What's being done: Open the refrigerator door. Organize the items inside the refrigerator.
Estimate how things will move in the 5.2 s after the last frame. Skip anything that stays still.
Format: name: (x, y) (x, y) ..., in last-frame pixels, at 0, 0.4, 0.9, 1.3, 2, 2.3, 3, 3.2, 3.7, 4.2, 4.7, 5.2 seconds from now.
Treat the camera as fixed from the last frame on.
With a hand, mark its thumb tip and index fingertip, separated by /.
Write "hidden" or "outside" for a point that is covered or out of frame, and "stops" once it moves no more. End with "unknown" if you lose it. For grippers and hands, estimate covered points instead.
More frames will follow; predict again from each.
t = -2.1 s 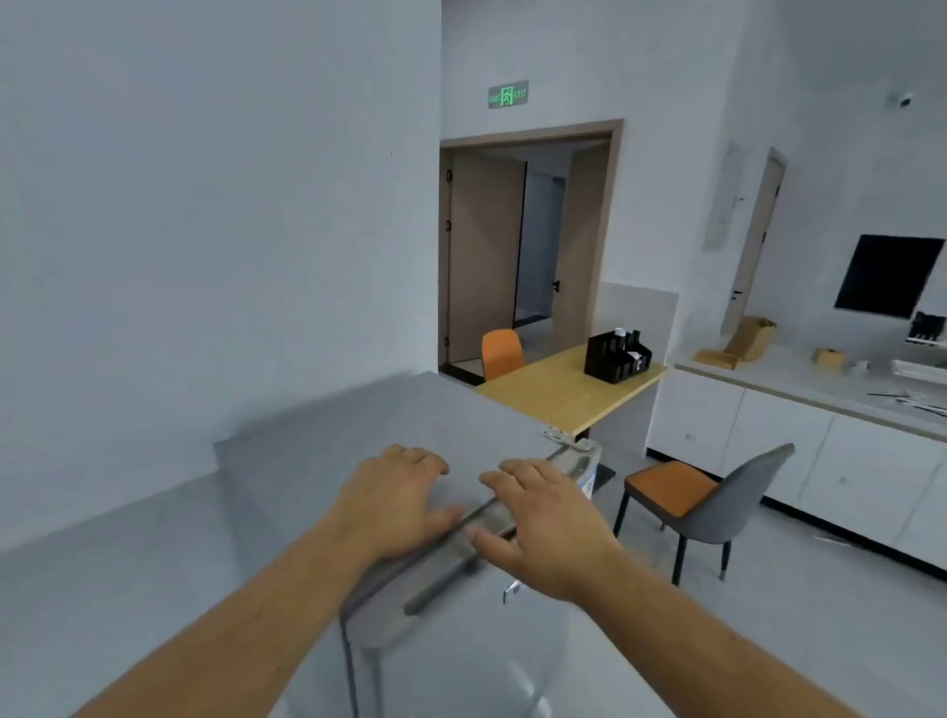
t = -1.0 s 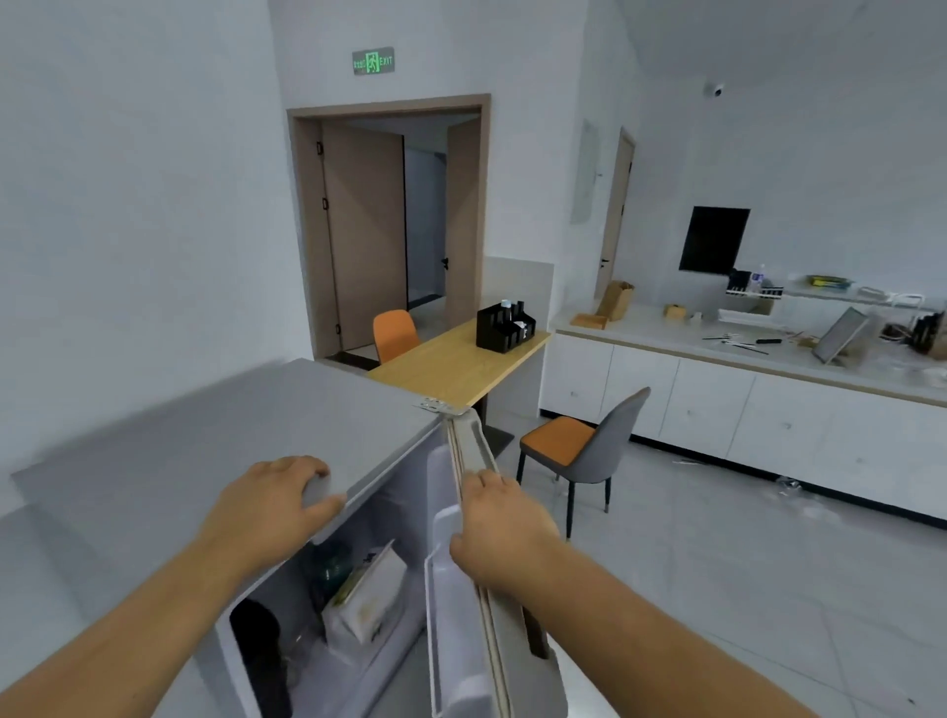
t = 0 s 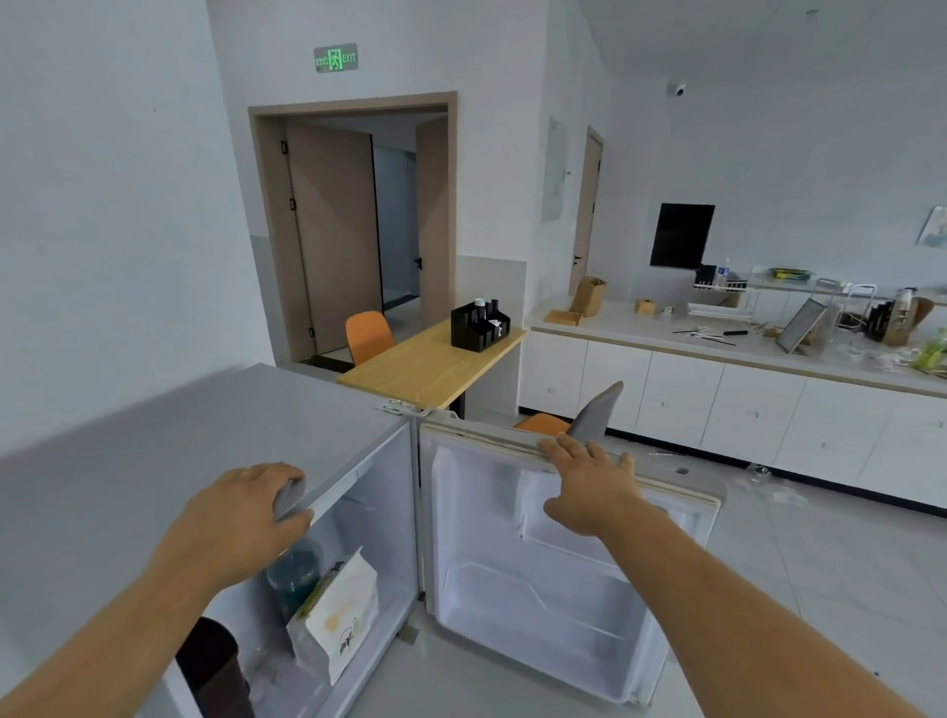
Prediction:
gray mini refrigerator door: (555, 563) (568, 533) stops
white food bag with yellow label: (334, 617) (334, 617) (319, 582) (352, 584) (338, 558) (338, 551) stops
clear plastic cup: (293, 570) (293, 570) (293, 570) (293, 570) (302, 562) (301, 564) (317, 588) (322, 610) (326, 650) (322, 640) (296, 644) (313, 619)
left hand: (308, 509)/(299, 476) (352, 597)/(341, 594) (333, 611)/(299, 596) (365, 614)/(344, 622) (285, 583)/(269, 586) (290, 575)/(275, 570) (309, 608)/(295, 597) (313, 633)/(300, 620) (328, 665)/(303, 674) (310, 669)/(290, 662) (288, 669)/(282, 646) (295, 654)/(303, 625)
right hand: (554, 500)/(543, 438) (463, 529)/(464, 506) (314, 581)/(331, 602) (357, 558)/(358, 564) (326, 545)/(321, 531) (328, 551)/(319, 545) (338, 586)/(338, 566) (340, 609)/(342, 592) (342, 652)/(347, 629) (356, 631)/(350, 612) (308, 638)/(321, 636) (293, 634)/(316, 589)

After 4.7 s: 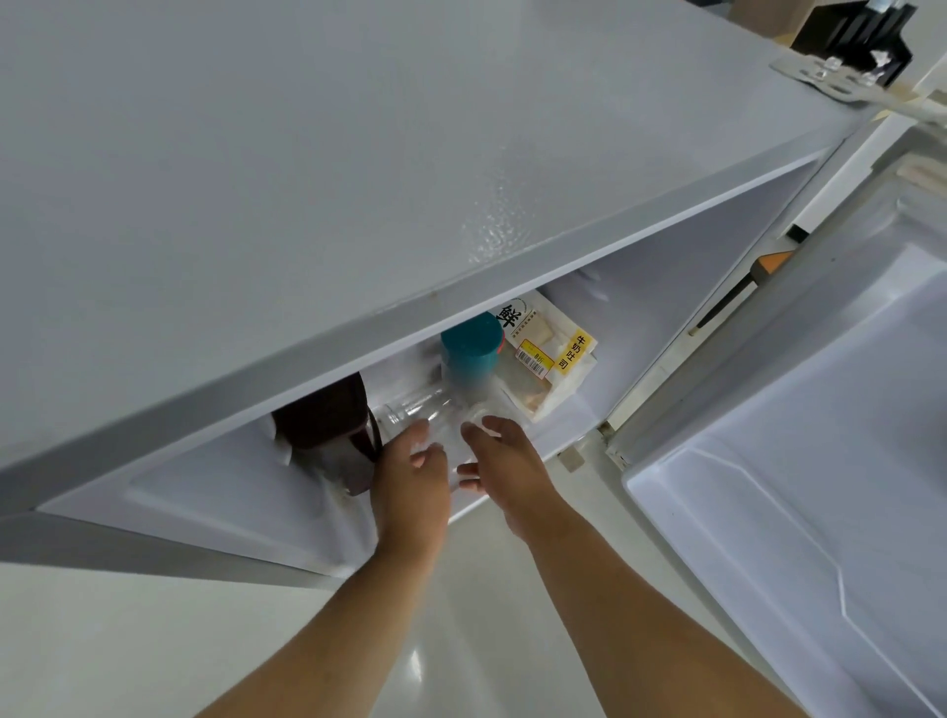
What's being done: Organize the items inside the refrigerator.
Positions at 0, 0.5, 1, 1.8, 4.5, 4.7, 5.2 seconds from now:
clear plastic cup: (448, 422) (477, 412) (492, 407) hidden (495, 423) stops
container with dark brown lid: (330, 429) (330, 429) (330, 429) (328, 418) (429, 398) stops
left hand: (433, 446)/(433, 416) (445, 436)/(462, 412) (472, 419)/(486, 420) (332, 412)/(394, 428) (387, 476)/(358, 457) (415, 500)/(404, 484) (473, 406)/(468, 423)
right hand: (464, 425)/(479, 422) (448, 420)/(491, 376) (476, 429)/(504, 378) (352, 374)/(368, 409) (377, 474)/(359, 432) (524, 434)/(522, 433) (510, 388)/(519, 418)

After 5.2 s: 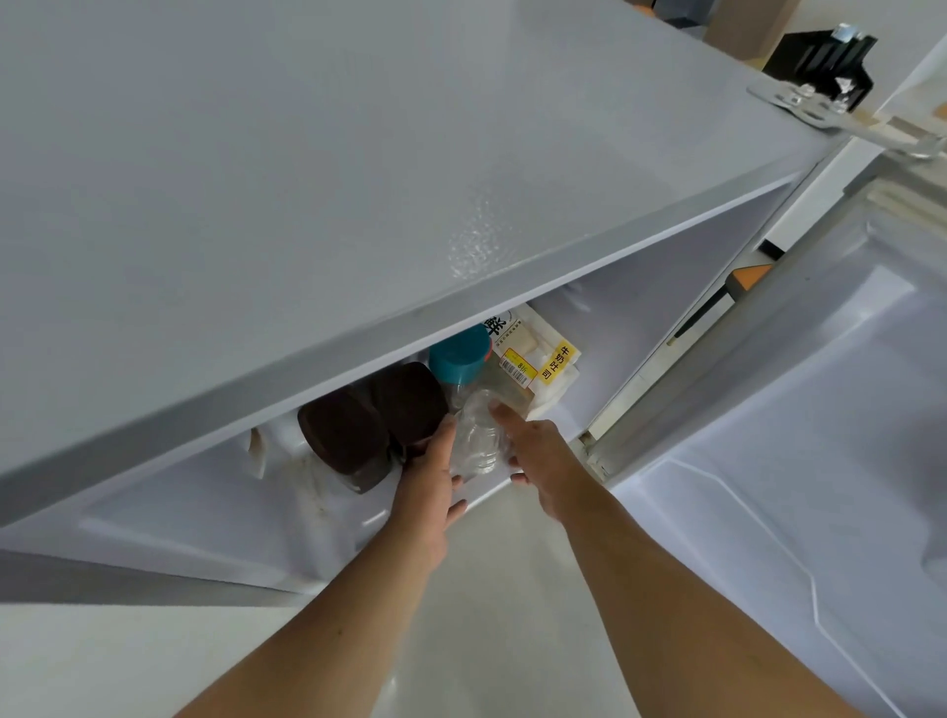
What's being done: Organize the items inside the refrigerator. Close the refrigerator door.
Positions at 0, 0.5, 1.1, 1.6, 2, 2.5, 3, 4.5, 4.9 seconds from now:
clear plastic cup: (479, 434) (483, 451) (504, 529) outside outside (145, 682) (157, 669) hidden hidden
left hand: (455, 416)/(450, 432) (477, 427)/(455, 441) (486, 475)/(473, 491) outside/(473, 664) outside (151, 631)/(184, 639) (154, 611)/(161, 620) unknown
right hand: (492, 397)/(501, 428) (494, 427)/(492, 442) (517, 486)/(499, 497) (536, 711)/(519, 663) outside/(352, 705) (181, 635)/(260, 598) (194, 629)/(265, 597) unknown

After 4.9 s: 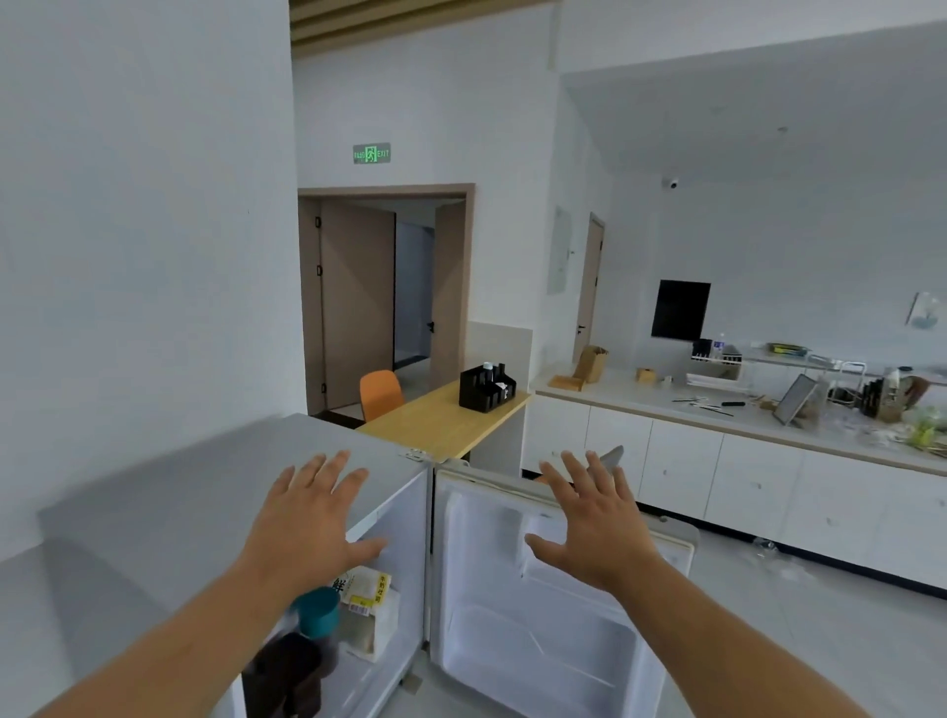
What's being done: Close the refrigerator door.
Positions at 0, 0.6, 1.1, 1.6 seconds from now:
gray mini refrigerator door: (555, 600) (547, 612) (473, 630) (336, 638)
left hand: (389, 531)/(363, 460) (340, 548)/(317, 509) (339, 545)/(318, 512) (319, 536)/(317, 526)
right hand: (529, 531)/(546, 458) (580, 545)/(583, 518) (497, 577)/(492, 593) (319, 600)/(312, 556)

